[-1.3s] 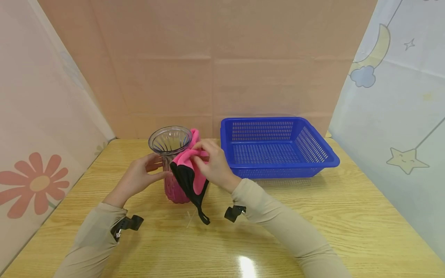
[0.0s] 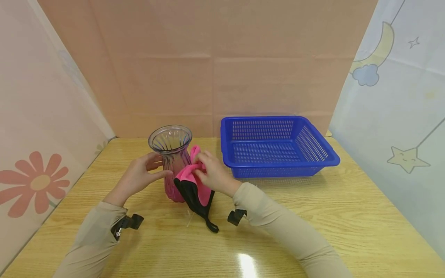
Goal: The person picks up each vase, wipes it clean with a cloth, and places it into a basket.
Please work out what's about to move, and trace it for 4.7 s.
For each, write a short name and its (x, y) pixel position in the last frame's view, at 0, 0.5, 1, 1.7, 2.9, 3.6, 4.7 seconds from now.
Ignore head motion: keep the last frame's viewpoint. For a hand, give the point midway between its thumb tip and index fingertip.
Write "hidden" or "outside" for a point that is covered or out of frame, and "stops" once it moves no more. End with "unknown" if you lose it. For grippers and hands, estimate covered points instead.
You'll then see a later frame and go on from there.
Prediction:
pink and black cloth: (195, 186) (197, 188) (195, 185) (192, 179) (192, 161) (192, 163) (191, 169)
right hand: (195, 170) (196, 173) (196, 170) (193, 164) (199, 143) (199, 145) (195, 152)

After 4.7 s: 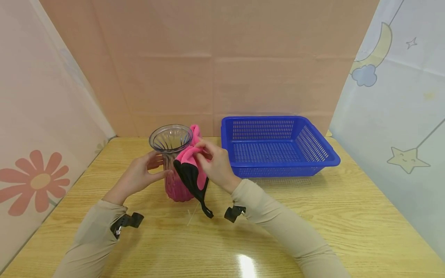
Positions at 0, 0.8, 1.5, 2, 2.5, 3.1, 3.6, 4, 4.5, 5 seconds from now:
pink and black cloth: (192, 168) (191, 174) (194, 181) (195, 184) (195, 184) (192, 177) (191, 170) (193, 164) (193, 162) (192, 167)
right hand: (196, 152) (193, 159) (195, 166) (196, 168) (196, 168) (193, 160) (195, 153) (199, 146) (199, 145) (197, 150)

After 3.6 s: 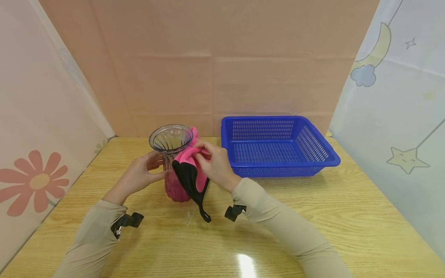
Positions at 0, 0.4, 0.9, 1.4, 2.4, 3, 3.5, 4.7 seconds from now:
pink and black cloth: (191, 171) (193, 164) (193, 162) (192, 167) (192, 179) (195, 184) (197, 187) (192, 179)
right hand: (195, 153) (199, 146) (199, 145) (197, 150) (193, 163) (195, 169) (197, 171) (194, 163)

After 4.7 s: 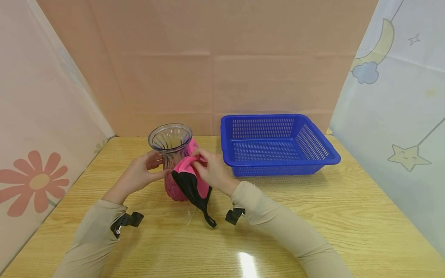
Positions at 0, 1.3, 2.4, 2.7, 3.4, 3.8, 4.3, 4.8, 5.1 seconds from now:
pink and black cloth: (192, 178) (192, 165) (192, 178) (193, 181) (196, 186) (197, 188) (199, 189) (196, 187) (195, 182)
right hand: (193, 162) (197, 148) (193, 162) (194, 165) (196, 170) (197, 171) (197, 173) (197, 169) (195, 166)

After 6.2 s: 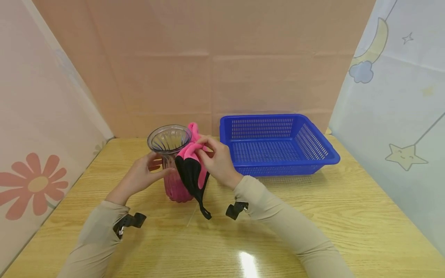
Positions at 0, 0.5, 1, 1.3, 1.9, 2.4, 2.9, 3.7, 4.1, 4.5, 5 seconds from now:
pink and black cloth: (193, 167) (194, 161) (194, 163) (194, 163) (192, 168) (191, 172) (191, 176) (195, 183) (196, 185) (197, 187) (198, 189)
right hand: (197, 149) (200, 143) (199, 144) (198, 145) (195, 150) (192, 155) (191, 160) (195, 167) (197, 169) (198, 171) (199, 173)

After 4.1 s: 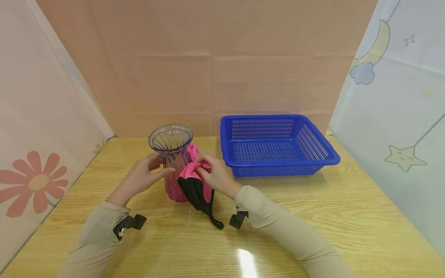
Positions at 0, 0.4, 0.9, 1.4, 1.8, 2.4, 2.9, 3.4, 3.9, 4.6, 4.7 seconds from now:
pink and black cloth: (197, 185) (198, 186) (199, 188) (200, 189) (198, 187) (195, 182) (193, 177) (192, 173) (193, 167) (195, 161) (194, 162)
right hand: (197, 168) (198, 170) (199, 173) (199, 173) (198, 170) (195, 166) (194, 160) (194, 155) (198, 149) (201, 143) (200, 143)

